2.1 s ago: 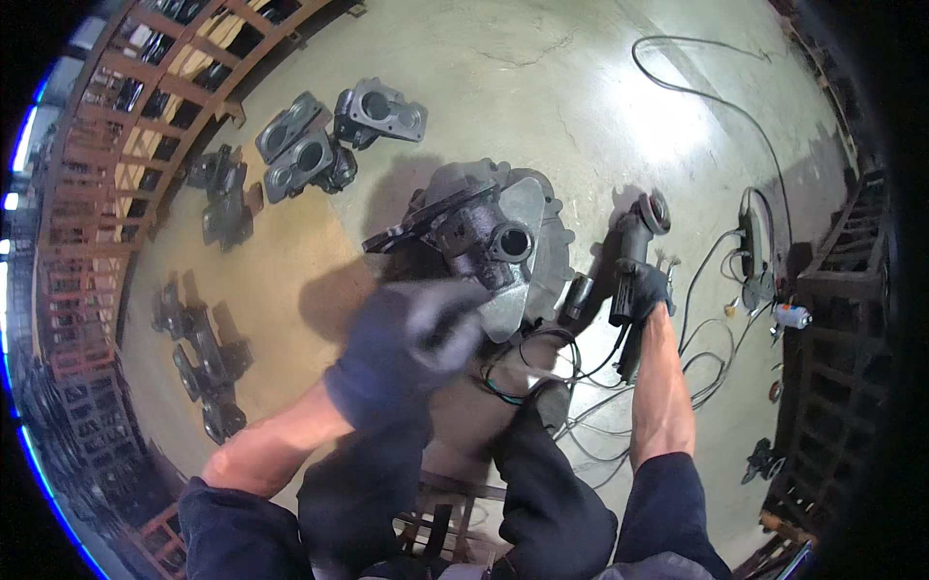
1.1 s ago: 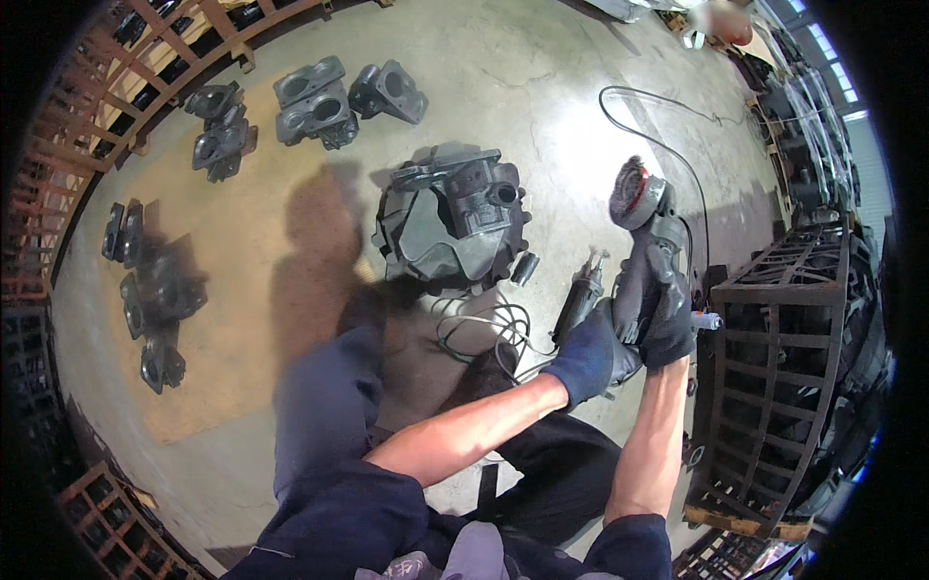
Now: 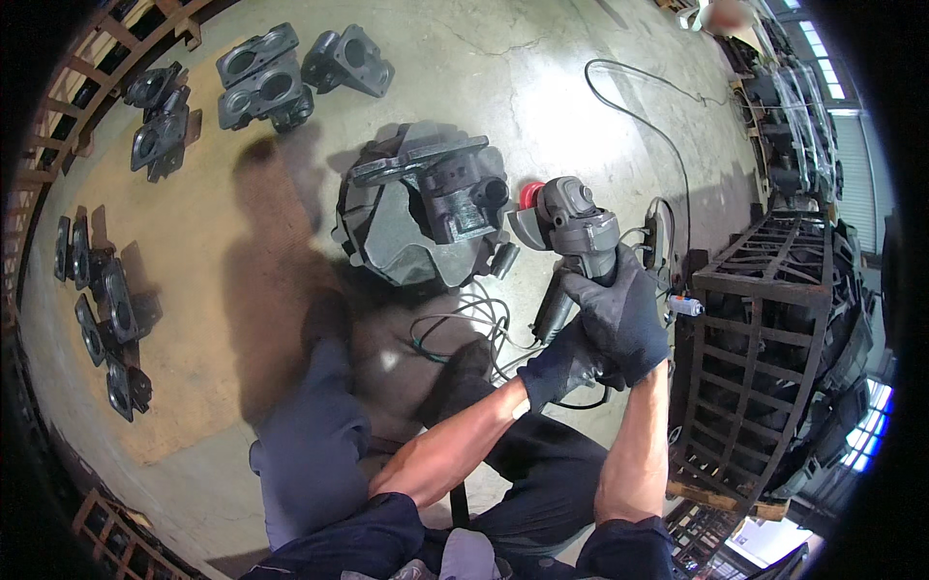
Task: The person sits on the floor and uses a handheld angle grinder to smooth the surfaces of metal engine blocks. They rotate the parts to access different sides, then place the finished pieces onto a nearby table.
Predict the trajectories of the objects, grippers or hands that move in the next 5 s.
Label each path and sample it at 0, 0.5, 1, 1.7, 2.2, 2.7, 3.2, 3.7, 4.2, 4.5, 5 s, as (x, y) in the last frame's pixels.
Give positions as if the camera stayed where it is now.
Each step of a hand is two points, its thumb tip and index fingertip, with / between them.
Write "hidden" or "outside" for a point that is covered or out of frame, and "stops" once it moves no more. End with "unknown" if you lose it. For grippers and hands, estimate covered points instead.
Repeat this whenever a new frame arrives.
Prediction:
angle grinder with red wire cup brush: (585, 246) (566, 245) (561, 238) (557, 235) (551, 238) (560, 232) (559, 228) (544, 232) (567, 238) (553, 233) (558, 239)
left hand: (619, 354)/(622, 318) (608, 338)/(616, 311) (607, 332)/(613, 309) (602, 316)/(608, 297) (610, 330)/(613, 305) (608, 324)/(614, 299) (607, 321)/(611, 299) (599, 320)/(603, 299) (612, 324)/(617, 302) (605, 326)/(611, 306) (603, 333)/(606, 311)
right hand: (571, 278)/(591, 255) (561, 279)/(581, 249) (556, 274)/(577, 242) (555, 272)/(576, 237) (556, 279)/(575, 243) (557, 271)/(579, 238) (558, 270)/(580, 237) (551, 275)/(572, 241) (561, 275)/(584, 243) stops

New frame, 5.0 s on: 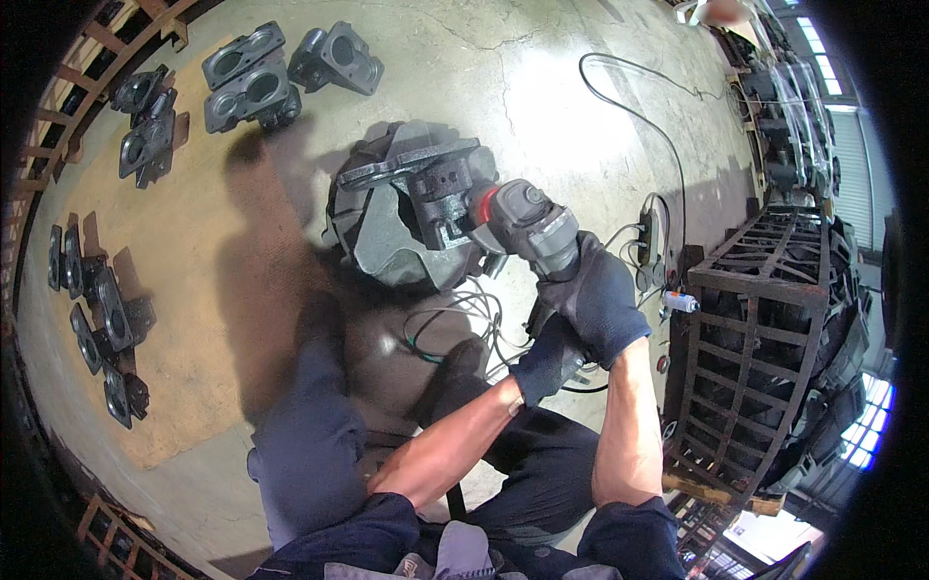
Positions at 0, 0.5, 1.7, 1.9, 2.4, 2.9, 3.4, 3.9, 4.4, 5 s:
angle grinder with red wire cup brush: (550, 241) (591, 259) (561, 242) (557, 240) (580, 245) (587, 260) (548, 234) (540, 225) (540, 233) (540, 233)
straight die grinder: (540, 310) (540, 310) (540, 310) (540, 310) (540, 310) (540, 310) (540, 310) (595, 265) (653, 291) (640, 271)
left hand: (596, 335)/(600, 313) (619, 352)/(624, 335) (595, 315)/(603, 298) (593, 315)/(602, 300) (610, 331)/(615, 313) (591, 343)/(572, 312) (530, 279)/(519, 271) (536, 272)/(517, 263) (598, 359)/(572, 341) (585, 404)/(555, 401)
right hand: (549, 282)/(572, 249) (576, 291)/(591, 270) (558, 279)/(579, 247) (556, 278)/(576, 245) (572, 282)/(591, 254) (586, 265)/(572, 258) (538, 268)/(540, 264) (542, 288)/(550, 292) (601, 335)/(579, 338) (620, 279)/(551, 285)

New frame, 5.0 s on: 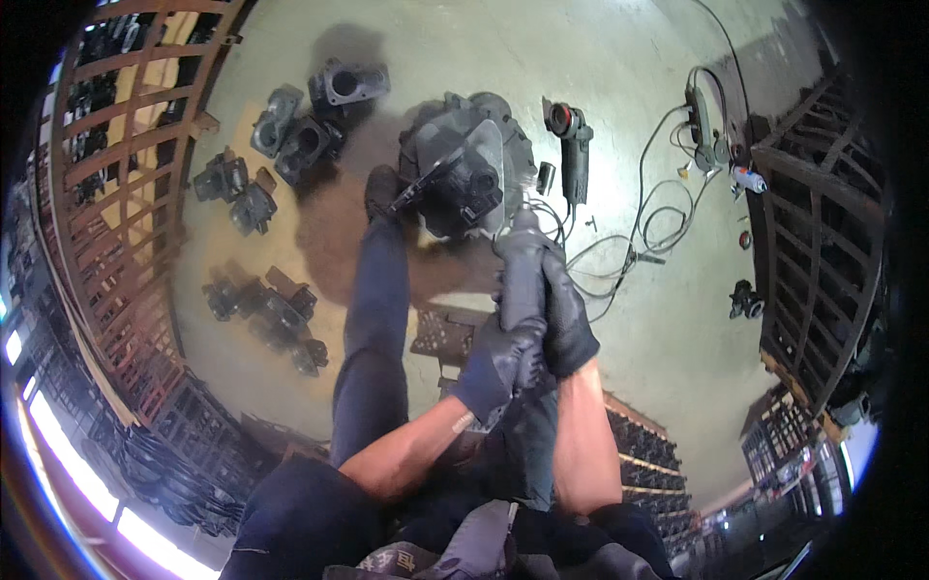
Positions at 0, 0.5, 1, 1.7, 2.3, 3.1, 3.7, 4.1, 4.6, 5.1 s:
straight die grinder: (523, 283) (478, 255) (489, 245) (496, 225) (493, 240) (492, 245) (497, 251) (587, 275) (627, 214) (614, 204)
left hand: (539, 334)/(536, 326) (491, 295)/(500, 302) (497, 268)/(509, 284) (503, 240)/(518, 255) (501, 260)/(511, 270) (497, 266)/(505, 276) (505, 276)/(511, 286) (591, 325)/(588, 313) (434, 177)/(427, 161) (434, 162)/(439, 145)
right hand: (556, 256)/(516, 261) (509, 230)/(481, 235) (508, 218)/(487, 217) (510, 207)/(487, 206) (509, 219)/(485, 220) (507, 214)/(483, 215) (517, 222)/(490, 218) (585, 271)/(571, 268) (619, 204)/(624, 204) (606, 196)/(615, 195)

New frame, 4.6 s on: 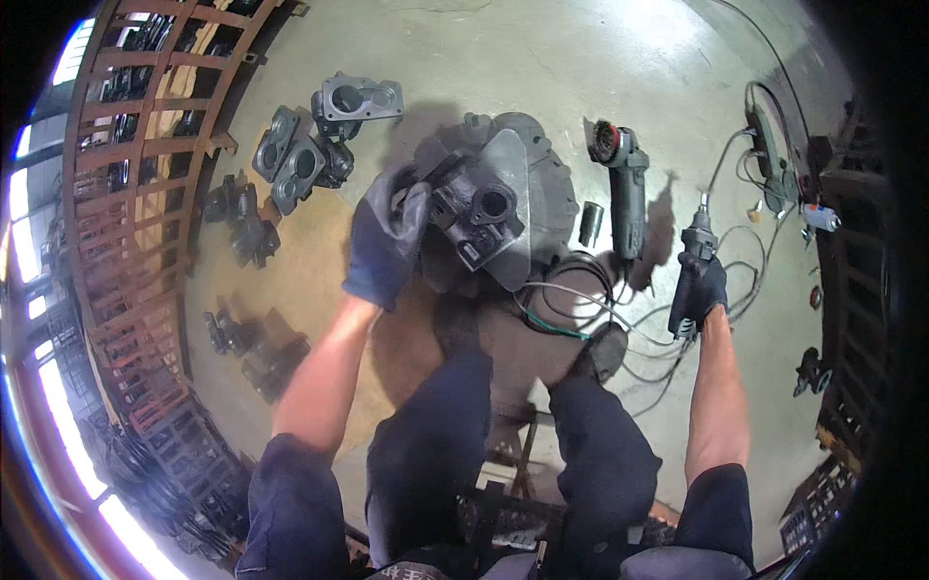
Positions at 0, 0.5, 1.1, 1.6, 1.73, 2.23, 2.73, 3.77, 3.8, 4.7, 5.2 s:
straight die grinder: (695, 268) (678, 256) (660, 267) stops
dark metal casting with oval flange port: (472, 210) (472, 195) (486, 198) (498, 193) (505, 191) (498, 192) (499, 194) (500, 197) (500, 198) (496, 201) (489, 200)
short metal cylinder plug gauge: (591, 223) (591, 223) (591, 214) (621, 222) (605, 209) (494, 202) (476, 214) (480, 214) (479, 216) (465, 209) (600, 168)
left hand: (422, 192)/(415, 172) (432, 181)/(439, 156) (447, 173)/(457, 158) (469, 159)/(462, 151) (466, 152)/(467, 154) (475, 153)/(471, 154) (466, 154)/(468, 155) (466, 152)/(468, 159) (465, 152)/(467, 158) (458, 152)/(465, 155) (452, 169)/(460, 152)
right hand: (684, 257)/(689, 257) (668, 248)/(678, 247) (583, 215)/(598, 210) (624, 214)/(632, 200) (607, 207)/(628, 176) (512, 207)/(517, 159) (481, 210)/(495, 169) (464, 160)/(488, 167) (462, 159)/(486, 167) (438, 183)/(478, 200) (587, 158)/(599, 183)

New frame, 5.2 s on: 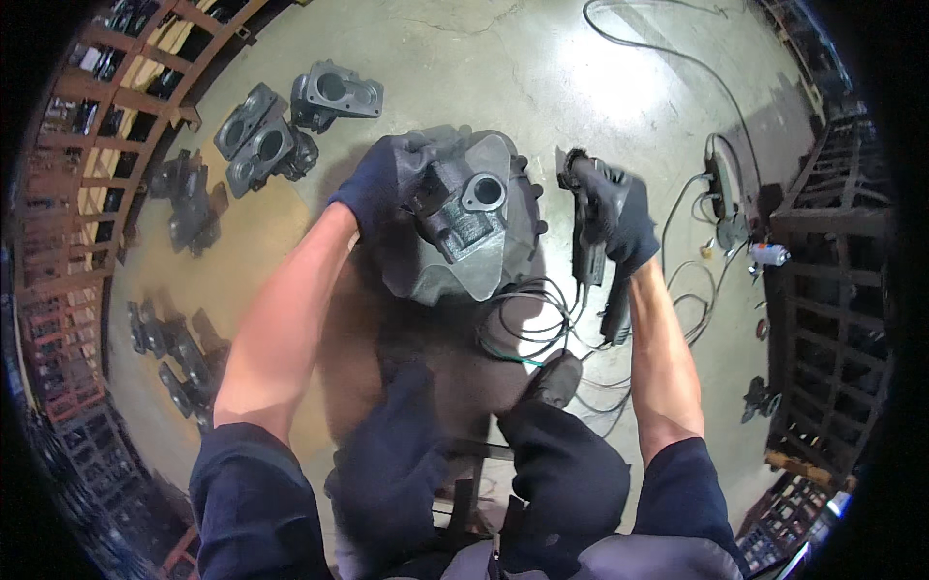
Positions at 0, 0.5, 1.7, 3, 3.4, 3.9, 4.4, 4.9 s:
straight die grinder: (617, 307) (617, 307) (525, 409) (465, 331) (470, 330) (458, 331) stops
dark metal casting with oval flange port: (460, 207) (429, 222) stops
short metal cylinder plug gauge: (588, 177) (562, 238) stops
left hand: (438, 161)/(446, 148) (401, 192)/(413, 164) (588, 516)/(557, 478) (512, 300)/(519, 332) (536, 306)/(532, 333) (494, 296)/(507, 321) (505, 318)/(509, 346) (510, 303)/(514, 335)
right hand: (577, 166)/(583, 193) (607, 229)/(618, 227) (620, 380)/(567, 361) (521, 239)/(471, 241) (516, 247)/(475, 253) (501, 254)/(470, 252) (511, 243)/(476, 239) (512, 242)/(467, 255)

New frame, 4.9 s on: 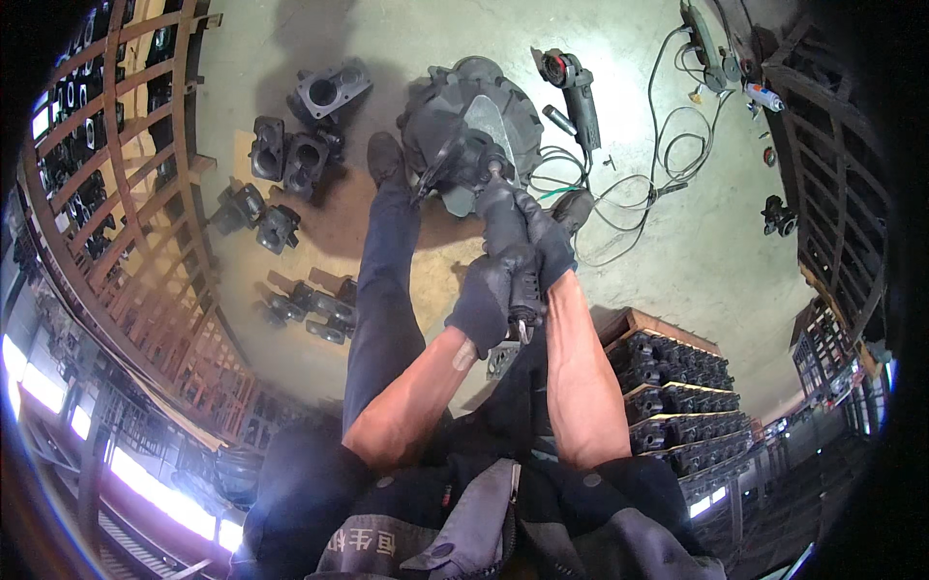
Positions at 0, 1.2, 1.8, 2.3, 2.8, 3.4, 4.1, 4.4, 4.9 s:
straight die grinder: (507, 236) (506, 230) (503, 233) (588, 262) (638, 158) (614, 166) (599, 196) stops
dark metal casting with oval flange port: (459, 162) (459, 162) (459, 162) (459, 162) (475, 155) (474, 137) (482, 133) (479, 144) (477, 154)
short metal cylinder plug gauge: (559, 120) (559, 120) (559, 120) (559, 120) (559, 120) (559, 120) (551, 110) (569, 133) (499, 165)
left hand: (522, 259)/(529, 264) (519, 251)/(528, 256) (507, 246)/(519, 253) (596, 314)/(583, 283) (453, 147)/(450, 135) (452, 127)/(445, 121) (460, 114)/(444, 112) (451, 139)/(450, 128) (453, 146)/(450, 127)
right hand: (518, 192)/(495, 203) (514, 187)/(492, 188) (511, 189)/(491, 189) (594, 259)/(580, 243) (629, 145)/(636, 142) (622, 127)/(636, 119) (551, 119)/(561, 110) (567, 130)/(568, 111) (500, 172)/(503, 142)

